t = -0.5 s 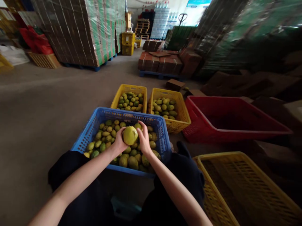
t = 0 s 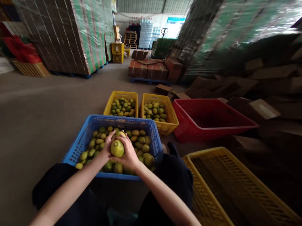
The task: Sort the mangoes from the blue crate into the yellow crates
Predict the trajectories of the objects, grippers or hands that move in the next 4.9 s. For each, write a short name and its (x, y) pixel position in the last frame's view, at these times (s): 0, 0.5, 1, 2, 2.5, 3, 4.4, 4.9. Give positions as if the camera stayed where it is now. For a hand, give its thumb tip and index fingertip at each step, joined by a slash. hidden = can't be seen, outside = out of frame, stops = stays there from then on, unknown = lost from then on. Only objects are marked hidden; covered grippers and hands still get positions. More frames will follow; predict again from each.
large round yellow-green mango: (117, 148) (131, 140) (124, 148) (137, 141) (138, 140) (127, 151) hidden hidden
small yellow mango: (121, 135) (113, 134) (113, 141) (111, 132) (122, 117) hidden hidden hidden
left hand: (116, 132)/(121, 132) (112, 127)/(116, 132) (112, 129)/(117, 130) (112, 127)/(115, 125) (114, 113)/(116, 112) (111, 159)/(111, 156) (92, 159)/(91, 151) (97, 157)/(96, 149)
right hand: (111, 158)/(117, 138) (124, 145)/(133, 133) (119, 156)/(126, 140) (142, 133)/(136, 133) (144, 133)/(139, 133) (131, 144)/(127, 147) (130, 153)/(132, 153) (131, 145)/(133, 144)

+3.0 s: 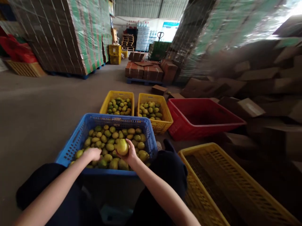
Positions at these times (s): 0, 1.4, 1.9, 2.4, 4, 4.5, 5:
large elongated yellow mango: hidden hidden hidden (141, 129) (153, 135) (148, 134) (133, 137)
left hand: (106, 156)/(106, 153) (88, 155)/(87, 149) (92, 154)/(92, 147) (103, 158)/(103, 153) (117, 150)/(117, 149) unknown
right hand: (127, 140)/(123, 143) (126, 151)/(129, 151) (126, 142)/(129, 141) (145, 124)/(137, 127) (161, 130)/(151, 131) (155, 131)/(147, 131) (140, 132)/(131, 135)

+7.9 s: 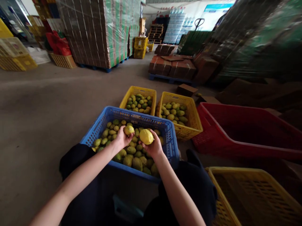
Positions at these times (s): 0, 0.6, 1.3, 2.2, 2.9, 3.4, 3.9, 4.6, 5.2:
large elongated yellow mango: (146, 136) (143, 137) (146, 135) (143, 134) (139, 135) (138, 141) (147, 133) (141, 141) (144, 142)
small bright yellow mango: (129, 131) (131, 132) (135, 129) (130, 129) (126, 136) (130, 132) (132, 130) (130, 137) (129, 135)
left hand: (126, 127)/(131, 128) (129, 127)/(135, 133) (136, 128)/(135, 126) (126, 127)/(125, 125) (124, 128)/(127, 125) (129, 119)/(131, 122) (130, 125)/(134, 125) (127, 128)/(134, 133) (126, 128)/(128, 127)
right hand: (148, 131)/(142, 132) (146, 132)/(139, 133) (148, 131)/(145, 131) (145, 142)/(147, 129) (142, 135)/(140, 132) (135, 143)/(136, 133) (141, 140)/(147, 128) (137, 144)/(139, 136) (147, 133)/(144, 135)

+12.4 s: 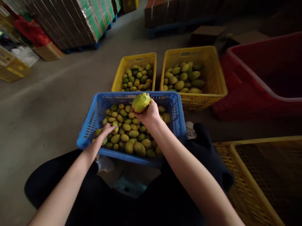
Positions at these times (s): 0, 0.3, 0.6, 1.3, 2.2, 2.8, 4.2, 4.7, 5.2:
large greenish mango: (141, 102) (128, 113) (131, 115) (130, 124) (132, 113) (132, 114) (127, 118) (129, 117) (130, 121)
small yellow-green mango: hidden (109, 106) (116, 117) (115, 116) (113, 113) (118, 114) (116, 117) (115, 115) (121, 116)
right hand: (146, 98)/(140, 97) (128, 104)/(125, 106) (121, 123)/(125, 112) (130, 109)/(122, 118) (134, 104)/(125, 111) (137, 103)/(126, 113) (121, 117)/(126, 112) (120, 121)/(128, 112) (129, 112)/(132, 114)

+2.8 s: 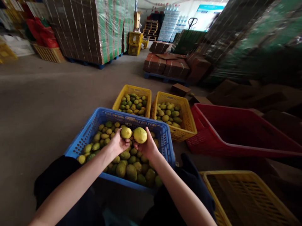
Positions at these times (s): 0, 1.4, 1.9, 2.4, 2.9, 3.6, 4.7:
large greenish mango: (140, 135) (140, 139) (140, 138) (139, 142) (141, 144) (145, 146) (146, 146)
small yellow-green mango: (126, 132) (130, 135) (129, 134) (128, 135) (127, 137) (131, 139) (129, 140)
left hand: (123, 129)/(128, 132) (129, 126)/(132, 132) (128, 126)/(130, 131) (127, 127)/(129, 130) (127, 133)/(130, 131) (130, 134)/(136, 134) (130, 132)/(134, 133)
right hand: (145, 126)/(135, 134) (137, 137)/(137, 133) (133, 140)/(138, 133) (141, 134)/(140, 135) (146, 135)/(141, 138) (149, 135)/(146, 138) (151, 136)/(148, 137)

